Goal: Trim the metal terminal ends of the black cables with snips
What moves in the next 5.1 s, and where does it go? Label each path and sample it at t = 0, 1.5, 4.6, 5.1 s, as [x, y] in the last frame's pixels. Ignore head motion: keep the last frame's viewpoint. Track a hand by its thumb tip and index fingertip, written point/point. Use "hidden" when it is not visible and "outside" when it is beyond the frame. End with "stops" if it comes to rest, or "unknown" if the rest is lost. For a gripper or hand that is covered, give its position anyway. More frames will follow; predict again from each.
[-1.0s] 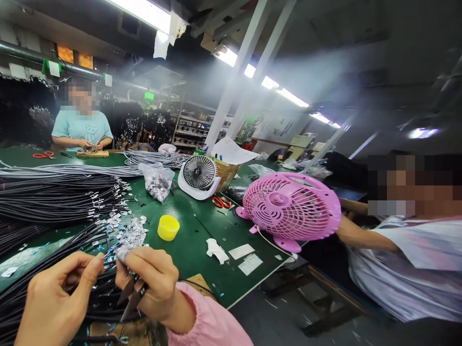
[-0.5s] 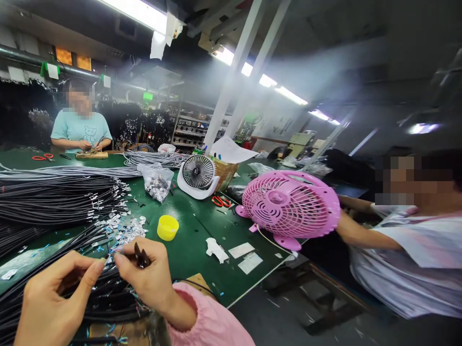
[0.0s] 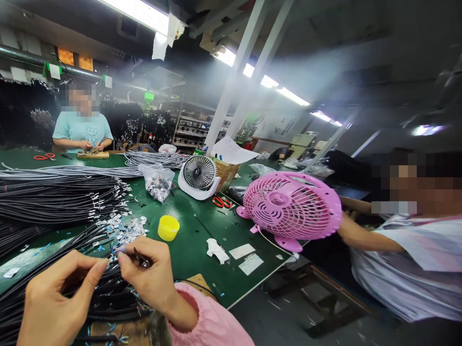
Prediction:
black cable with stripped end: [78, 275] [79, 281] [68, 277] [69, 279]
right hand: [119, 257]/[133, 272] [109, 255]/[112, 268] [111, 262]/[108, 264] [105, 267]/[108, 271]

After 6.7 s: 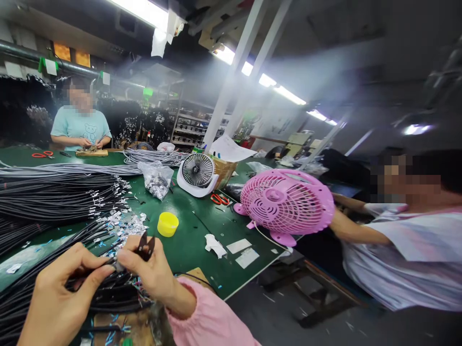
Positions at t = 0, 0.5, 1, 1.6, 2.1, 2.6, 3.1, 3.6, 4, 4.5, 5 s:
small dark metal snips: [145, 248] [140, 246] [138, 255] [135, 261] [133, 250] [138, 254] [150, 237] [135, 243] [132, 246] [129, 256] [128, 263]
black cable with stripped end: [82, 275] [80, 269] [81, 275] [78, 274] [78, 276] [73, 264] hidden hidden hidden hidden hidden
black cable with stripped end: hidden hidden hidden hidden hidden hidden [79, 236] [55, 234] [75, 253] [87, 264] [83, 276]
left hand: [121, 264]/[106, 277] [105, 265]/[96, 272] [110, 266]/[100, 277] [106, 264]/[97, 276] [105, 263]/[98, 278] [97, 249]/[95, 262] [80, 242]/[76, 231] [71, 229]/[64, 221] [92, 247]/[94, 236] [104, 262]/[108, 244] [96, 266]/[102, 264]
right hand: [109, 253]/[121, 272] [119, 241]/[124, 252] [117, 253]/[117, 261] [112, 259]/[122, 270] [107, 260]/[105, 265] [119, 255]/[125, 267] [127, 228]/[131, 247] [114, 240]/[118, 256] [111, 244]/[109, 249] [110, 255]/[113, 263] [109, 263]/[112, 269]

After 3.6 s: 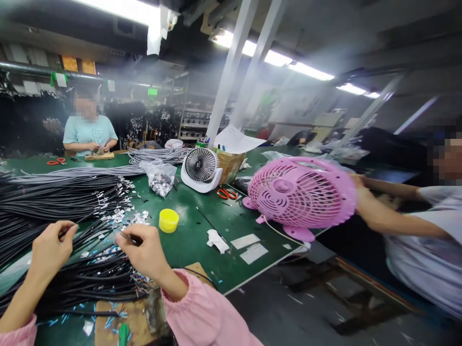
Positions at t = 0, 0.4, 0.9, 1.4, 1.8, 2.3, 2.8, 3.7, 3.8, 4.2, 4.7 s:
small dark metal snips: [132, 238] [130, 241] [128, 251] [128, 257] [129, 247] [126, 258] [131, 261] [128, 262] [126, 265] [119, 277] [121, 265]
black cable with stripped end: [66, 232] [77, 247] [89, 257] [87, 267] [73, 260] [76, 266] [71, 269] [77, 272] [77, 274] [79, 265] [81, 274]
left hand: [80, 227]/[74, 220] [91, 242]/[95, 232] [102, 255]/[107, 239] [95, 259]/[102, 257] [89, 253]/[93, 256] [93, 257]/[93, 261] [90, 250]/[88, 279] [102, 254]/[97, 282] [103, 257]/[92, 288] [107, 252]/[97, 277] [103, 255]/[95, 283]
right hand: [112, 236]/[116, 250] [110, 239]/[110, 244] [110, 250]/[114, 257] [111, 257]/[114, 262] [108, 252]/[107, 237] [100, 257]/[100, 260] [104, 259]/[102, 264] [106, 263]/[106, 267] [104, 267]/[105, 269] [111, 255]/[113, 263] [109, 259]/[107, 264]

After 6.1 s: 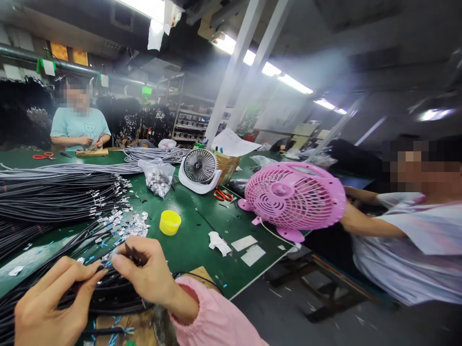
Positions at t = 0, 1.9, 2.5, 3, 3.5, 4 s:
small dark metal snips: [135, 256] [136, 266] [138, 264] [130, 273] [123, 283] [119, 273]
black cable with stripped end: [78, 284] [77, 279] [64, 290] [73, 290] [71, 288] [69, 285]
right hand: [108, 259]/[117, 275] [107, 268]/[106, 274] [107, 270]/[112, 272] [95, 278]/[114, 283] [108, 268]/[114, 279] [92, 272]/[110, 285]

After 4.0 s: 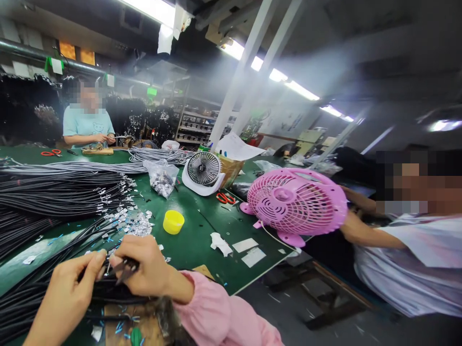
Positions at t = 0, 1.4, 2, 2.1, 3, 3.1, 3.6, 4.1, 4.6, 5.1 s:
small dark metal snips: [126, 266] [143, 243] [140, 257] [141, 255] [138, 253] [132, 246] [135, 249] [138, 254] [134, 255] [138, 250]
left hand: [108, 252]/[98, 286] [107, 258]/[97, 286] [103, 260]/[98, 283] [104, 261]/[99, 284] [107, 264]/[105, 279] [108, 265]/[101, 291] [97, 264]/[88, 295] [100, 263]/[91, 295] [104, 267]/[104, 274] [110, 265]/[106, 270]
right hand: [102, 263]/[118, 277] [122, 233]/[137, 256] [110, 253]/[128, 265] [121, 244]/[132, 260] [108, 266]/[116, 266] [107, 267]/[112, 269] [99, 262]/[100, 261] [102, 264]/[106, 267] [111, 264]/[123, 270] [113, 256]/[123, 265]

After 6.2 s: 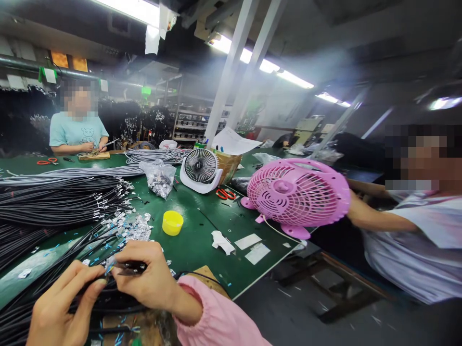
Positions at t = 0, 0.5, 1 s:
small dark metal snips: [131, 267] [136, 263] [137, 256]
right hand: [112, 276]/[110, 274] [107, 270]/[113, 272] [111, 260]/[106, 275]

